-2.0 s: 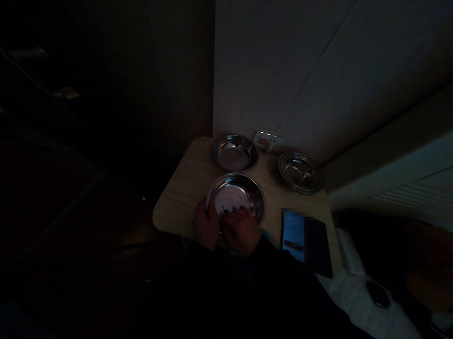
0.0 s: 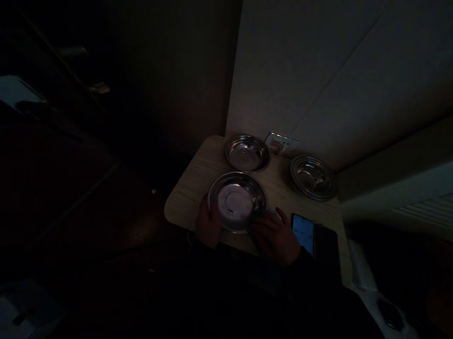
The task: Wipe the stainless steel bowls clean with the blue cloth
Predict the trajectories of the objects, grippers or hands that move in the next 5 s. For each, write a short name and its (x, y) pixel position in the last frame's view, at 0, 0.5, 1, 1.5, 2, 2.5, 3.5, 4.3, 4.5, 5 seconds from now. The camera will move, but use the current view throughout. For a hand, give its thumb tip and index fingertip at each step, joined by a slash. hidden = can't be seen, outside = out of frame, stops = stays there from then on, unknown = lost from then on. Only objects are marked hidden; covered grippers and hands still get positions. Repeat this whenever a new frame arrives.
blue cloth: (263, 219) (262, 222) (254, 223) (244, 223) (253, 224) (256, 226) (260, 222) (250, 226) (254, 224) (246, 222)
right hand: (254, 231)/(248, 230) (247, 231)/(244, 234) (240, 233)/(238, 234) (234, 233)/(232, 234) (240, 235)/(237, 236) (238, 236)/(236, 237) (252, 234)/(247, 230) (235, 235)/(233, 236) (239, 235)/(236, 235) (234, 233)/(231, 233)

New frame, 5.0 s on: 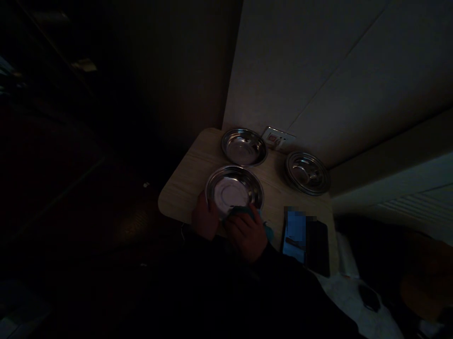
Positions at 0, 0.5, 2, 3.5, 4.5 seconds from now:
blue cloth: (243, 215) (244, 215) (252, 214) (253, 215) (245, 219)
right hand: (231, 225)/(227, 225) (228, 225)/(224, 225) (239, 227)/(235, 225) (241, 230)/(236, 227) (232, 229)/(229, 229)

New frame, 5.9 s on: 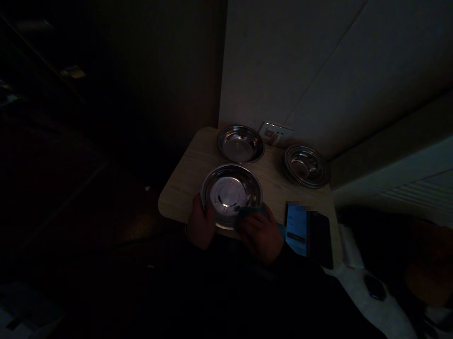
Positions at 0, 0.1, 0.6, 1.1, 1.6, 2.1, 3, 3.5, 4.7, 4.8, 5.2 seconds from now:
stainless steel bowl: (231, 196) (233, 197) (235, 199) (238, 200) (239, 198) (242, 198) (234, 197) stops
blue cloth: (252, 216) (259, 215) (257, 220) (252, 220) (255, 218) (262, 216) (247, 217) (256, 214) (250, 206) (250, 206) (237, 207)
left hand: (209, 205)/(204, 194) (210, 204)/(205, 193) (212, 206)/(204, 194) (214, 206)/(207, 194) (217, 203)/(209, 192) (219, 203)/(211, 192) (210, 204)/(204, 194) (208, 200)/(204, 190) (210, 207)/(201, 198) stops
right hand: (237, 229)/(235, 228) (249, 227)/(246, 226) (241, 232)/(237, 230) (238, 230)/(233, 228) (244, 230)/(237, 228) (245, 230)/(240, 230) (228, 227)/(224, 226) (241, 227)/(235, 225) (248, 228)/(240, 217) (247, 229)/(241, 219) (229, 226)/(225, 221)

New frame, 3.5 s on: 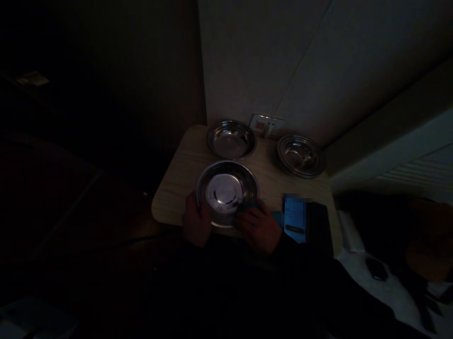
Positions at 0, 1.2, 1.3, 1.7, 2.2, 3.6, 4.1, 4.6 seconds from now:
stainless steel bowl: (228, 194) (227, 194) (228, 195) (229, 192) (230, 193) (229, 195) (230, 195) (237, 194)
blue cloth: (252, 211) (245, 203) (246, 203) (232, 205) (237, 202) (246, 195) (245, 201) (252, 202)
left hand: (202, 200)/(197, 191) (205, 208)/(196, 199) (205, 207)/(196, 197) (207, 205)/(200, 193) (205, 200)/(197, 187) (206, 200)/(199, 185) (206, 200)/(200, 186) (214, 196)/(206, 184)
right hand: (237, 225)/(232, 224) (245, 226)/(236, 215) (244, 227)/(237, 217) (225, 226)/(221, 220) (227, 225)/(223, 221) (253, 225)/(242, 214) (248, 225)/(239, 220) (252, 227)/(243, 218)

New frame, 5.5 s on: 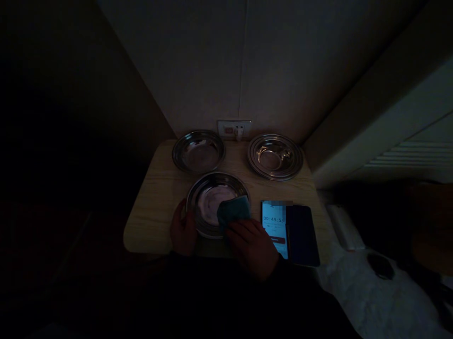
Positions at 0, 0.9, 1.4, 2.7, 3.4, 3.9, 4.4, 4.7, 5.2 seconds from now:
stainless steel bowl: (218, 204) (219, 202) (220, 205) (224, 205) (224, 206) (225, 207) (223, 207) (224, 207) (226, 210)
blue cloth: (234, 212) (225, 214) (231, 215) (232, 213) (229, 214) (233, 216) (228, 216) (227, 217) (233, 217)
left hand: (192, 208)/(185, 201) (189, 210)/(186, 199) (191, 214)/(182, 201) (194, 214)/(185, 202) (195, 214)/(187, 203) stops
right hand: (230, 240)/(224, 233) (216, 238)/(214, 238) (219, 235)/(217, 236) (218, 230)/(216, 231) (217, 233)/(216, 234) stops

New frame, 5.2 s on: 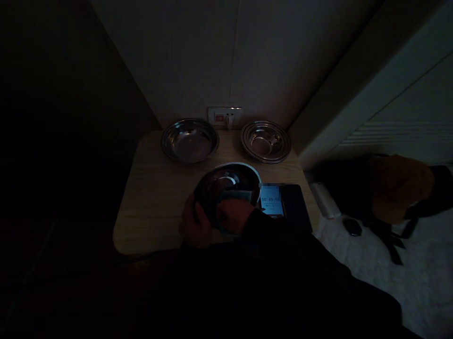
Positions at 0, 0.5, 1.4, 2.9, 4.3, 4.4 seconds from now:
stainless steel bowl: (227, 195) (229, 195) (225, 195) (205, 193) (214, 194) (214, 196)
blue cloth: (234, 202) (239, 201) (238, 202) (240, 197) (241, 194) (235, 198)
left hand: (198, 206)/(187, 196) (199, 206)/(191, 196) (194, 208)/(186, 199) (198, 220)/(181, 214) (200, 224)/(182, 216) (200, 224)/(183, 216)

